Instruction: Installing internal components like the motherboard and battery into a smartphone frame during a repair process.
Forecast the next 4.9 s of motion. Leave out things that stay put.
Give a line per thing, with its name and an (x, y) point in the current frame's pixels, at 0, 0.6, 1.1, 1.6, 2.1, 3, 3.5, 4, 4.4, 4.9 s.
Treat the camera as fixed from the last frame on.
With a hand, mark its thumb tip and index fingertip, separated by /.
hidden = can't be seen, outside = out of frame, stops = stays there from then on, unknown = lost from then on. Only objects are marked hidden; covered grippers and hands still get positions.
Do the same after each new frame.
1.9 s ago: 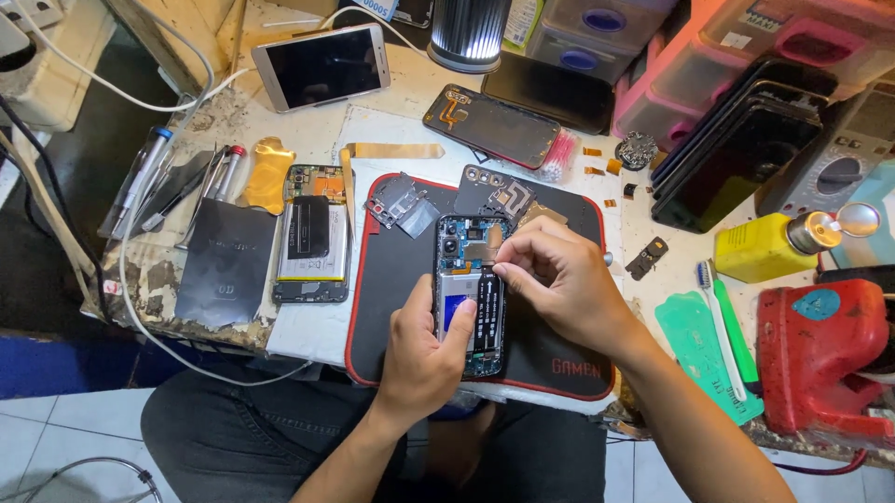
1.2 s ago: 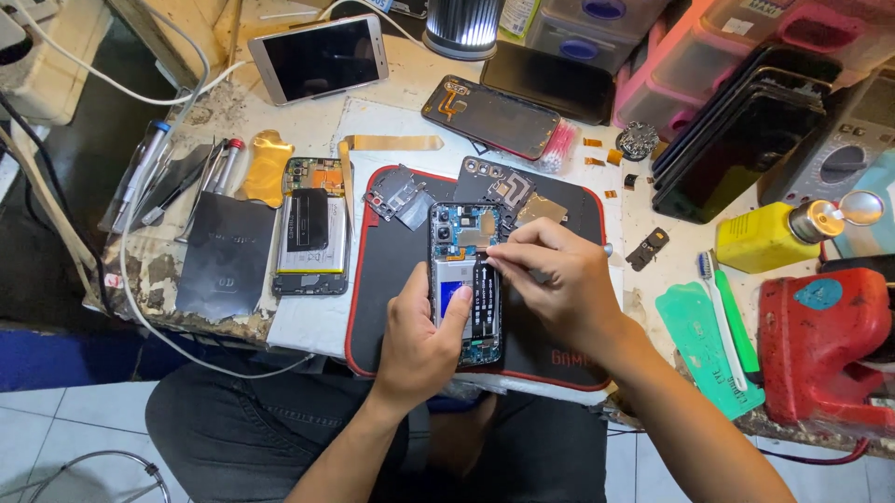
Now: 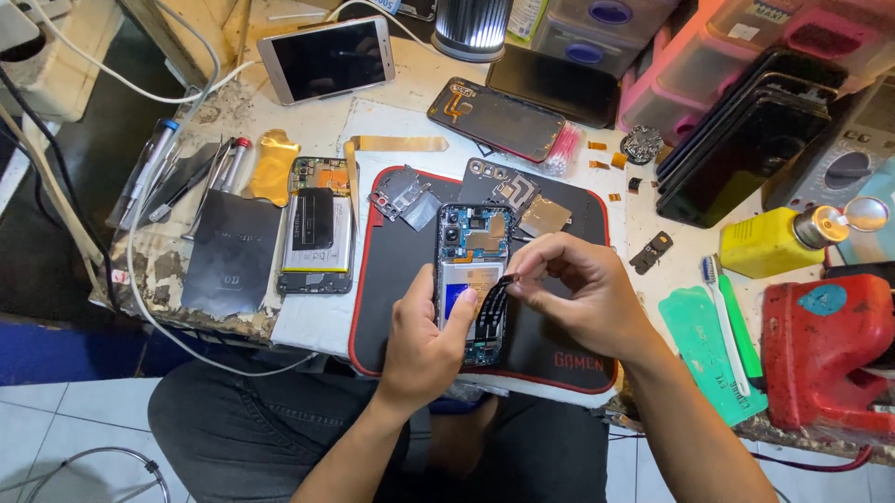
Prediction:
opened smartphone with blue battery sticker: (473, 284) (454, 268) (445, 264) (447, 266) (448, 265) (442, 268) (442, 258) stops
black flex cable: (492, 307) (478, 276) (475, 270) (473, 268) (473, 267) (470, 266) stops
left hand: (472, 289)/(478, 285) (461, 282)/(462, 258) (470, 305)/(458, 257) (466, 310)/(453, 245) (460, 313)/(446, 237) (476, 321)/(416, 224) (452, 290)/(411, 217) (443, 280)/(416, 217) (444, 283)/(419, 217) (445, 288)/(420, 222)
right hand: (510, 287)/(515, 276) (501, 294)/(494, 283) (483, 315)/(477, 308) (485, 316)/(477, 310) (485, 319)/(476, 309) (486, 325)/(481, 307) (493, 312)/(484, 297) (489, 306)/(488, 291) (491, 302)/(492, 304) (495, 298)/(490, 306)

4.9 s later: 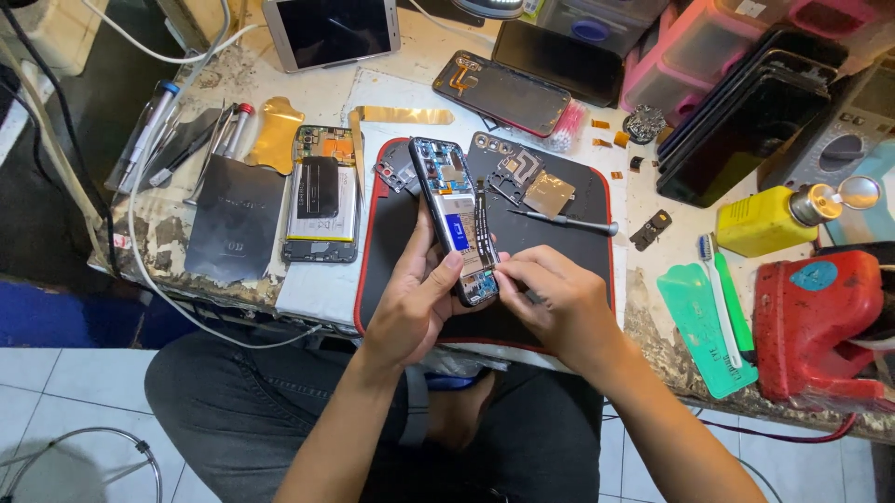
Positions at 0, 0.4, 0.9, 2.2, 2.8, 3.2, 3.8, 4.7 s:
opened smartphone with blue battery sticker: (453, 222) (455, 222) (458, 217) (455, 219) (454, 223) (454, 223) (456, 224) (445, 173)
black flex cable: (482, 225) (486, 225) (485, 228) (489, 223) (485, 229) (486, 226) (479, 209) (470, 187)
left hand: (454, 252)/(428, 188) (438, 244)/(428, 182) (431, 249)/(434, 177) (441, 254)/(438, 185) (461, 258)/(435, 185) (456, 252)/(432, 184) (435, 242)/(435, 184) (450, 209)/(406, 130)
right hand: (503, 264)/(498, 272) (503, 267)/(500, 267) (501, 274)/(501, 265) (500, 271)/(492, 269) (491, 282)/(482, 270) (489, 281)/(486, 271) (501, 265)/(498, 264) (465, 193)/(473, 175)

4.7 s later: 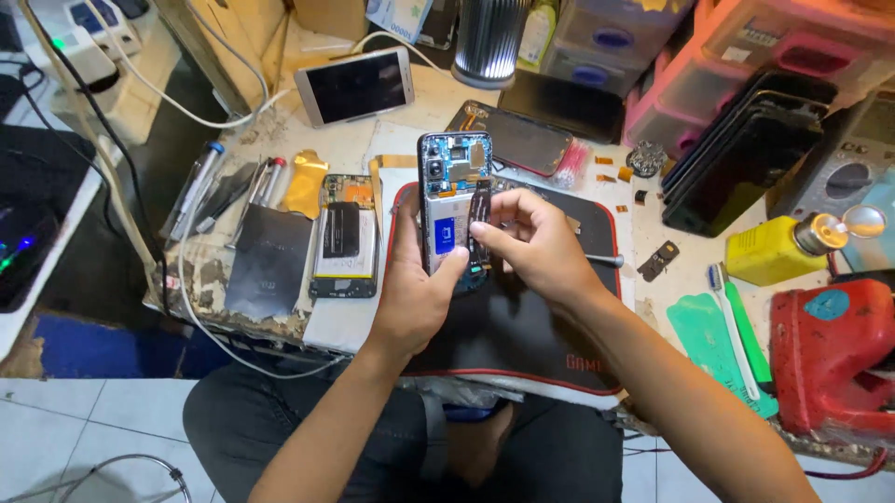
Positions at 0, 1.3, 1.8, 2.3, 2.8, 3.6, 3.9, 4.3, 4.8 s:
opened smartphone with blue battery sticker: (456, 212) (409, 149) (412, 148) (410, 154) (413, 158) (417, 154) (413, 156) (411, 151) (428, 153)
left hand: (461, 244)/(421, 177) (452, 178)/(415, 135) (436, 171)/(432, 140) (439, 189)/(427, 148) (437, 195)/(430, 159) (427, 184)/(435, 136) (428, 203)/(422, 154) (424, 189)/(427, 144) (439, 178)/(443, 145)
right hand: (475, 229)/(483, 213) (486, 182)/(468, 184) (490, 187)/(476, 187) (493, 186)/(471, 188) (496, 176)/(469, 186) (491, 180)/(474, 189) (490, 185)/(475, 187) (486, 191)/(474, 187) (507, 177)/(486, 177)

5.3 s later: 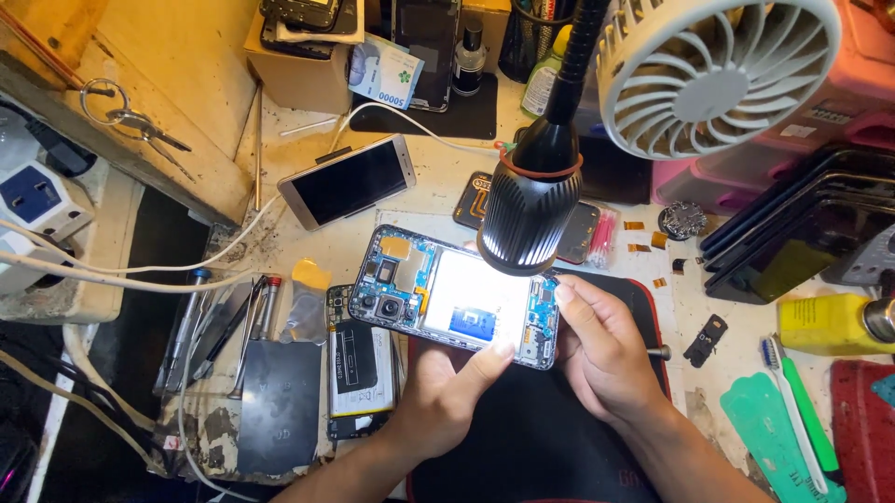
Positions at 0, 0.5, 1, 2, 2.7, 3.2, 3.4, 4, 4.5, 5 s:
opened smartphone with blue battery sticker: (456, 298) (460, 303) (462, 319) (474, 322) (467, 339) (470, 323) (470, 317) (447, 311) (522, 371) (576, 476)
left hand: (498, 353)/(515, 317) (514, 363)/(522, 316) (513, 368)/(529, 344) (498, 377)/(518, 306) (520, 378)/(529, 376) (511, 376)/(524, 344) (508, 372)/(511, 300) (494, 373)/(498, 323) (543, 458)/(520, 363) (564, 491)/(585, 438)
right hand: (561, 297)/(530, 288) (564, 289)/(530, 290) (567, 297)/(535, 289) (575, 328)/(562, 340) (561, 334)/(549, 319) (562, 332)/(551, 325) (570, 331)/(551, 323) (544, 317)/(539, 334) (729, 280)/(662, 302) (777, 277)/(704, 293)

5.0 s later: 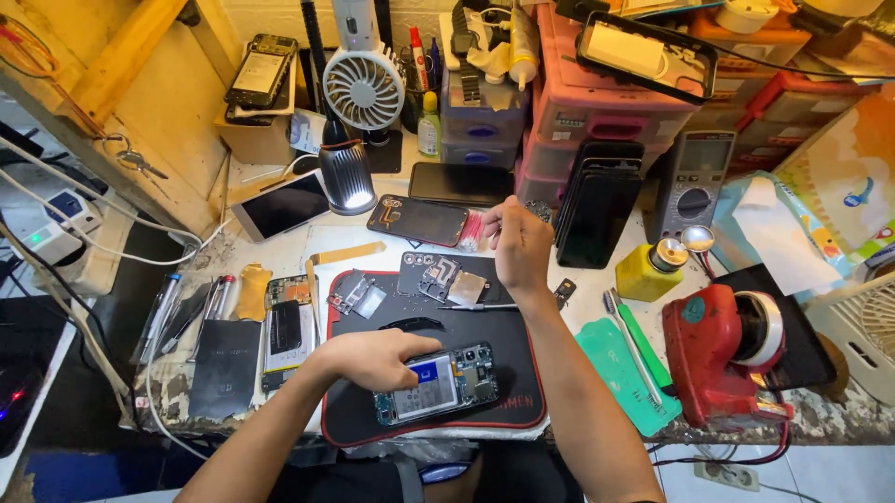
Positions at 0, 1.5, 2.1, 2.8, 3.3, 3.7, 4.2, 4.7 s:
opened smartphone with blue battery sticker: (436, 384) (446, 362) stops
blue Prime packet: hidden hidden hidden (450, 119) (449, 170) (408, 258) (409, 251) (413, 257)
white paper scrap: hidden hidden hidden hidden hidden (449, 262) (461, 182) (468, 180)
left hand: (409, 377)/(440, 354) (412, 363)/(404, 331) (413, 358)/(406, 328) (404, 359)/(400, 326) (394, 353)/(391, 325) (406, 269)/(406, 256) (400, 258)/(403, 253) (390, 250)/(378, 234)
right hand: (507, 205)/(479, 225) (480, 111)/(474, 67) (468, 110)/(475, 91) (458, 153)/(469, 132) (495, 201)/(489, 170) (442, 247)/(436, 236) (446, 174)/(441, 175) (444, 256)/(445, 261)

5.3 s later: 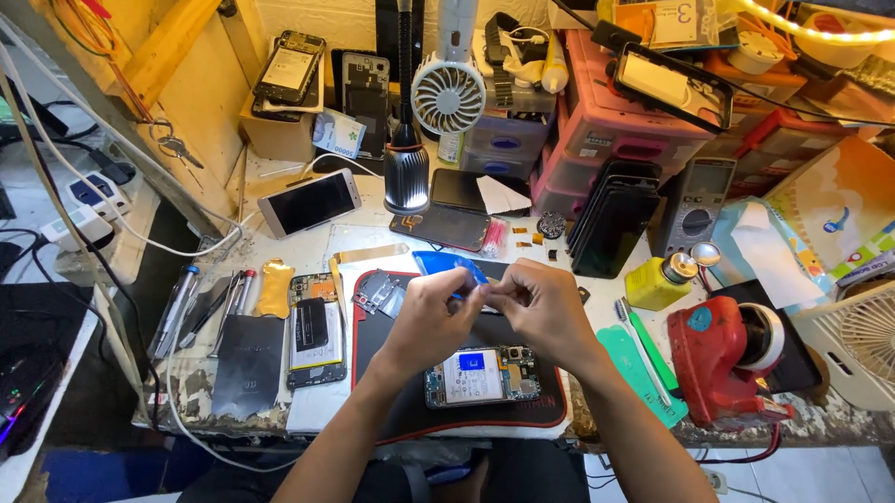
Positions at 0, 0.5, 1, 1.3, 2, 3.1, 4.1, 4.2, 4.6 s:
black flex cable: hidden hidden hidden hidden hidden hidden (441, 324) (433, 336) (421, 328)
blue Prime packet: (453, 270) (461, 283) (477, 276) (476, 269) (483, 293) (651, 348) (601, 340) stops
left hand: (486, 285)/(479, 303) (478, 295)/(466, 325) (473, 294)/(459, 323) (486, 292)/(474, 322) (504, 299)/(497, 271) (648, 388)/(673, 292) (431, 337)/(428, 341) (418, 346)/(418, 351) (410, 337)/(410, 344)
right hand: (487, 294)/(492, 302) (493, 296)/(497, 305) (497, 297)/(488, 299) (504, 291)/(502, 281) (501, 301)/(508, 295) (749, 363)/(756, 365) (519, 408)/(516, 339) (519, 411)/(517, 336) (516, 392)/(494, 334)

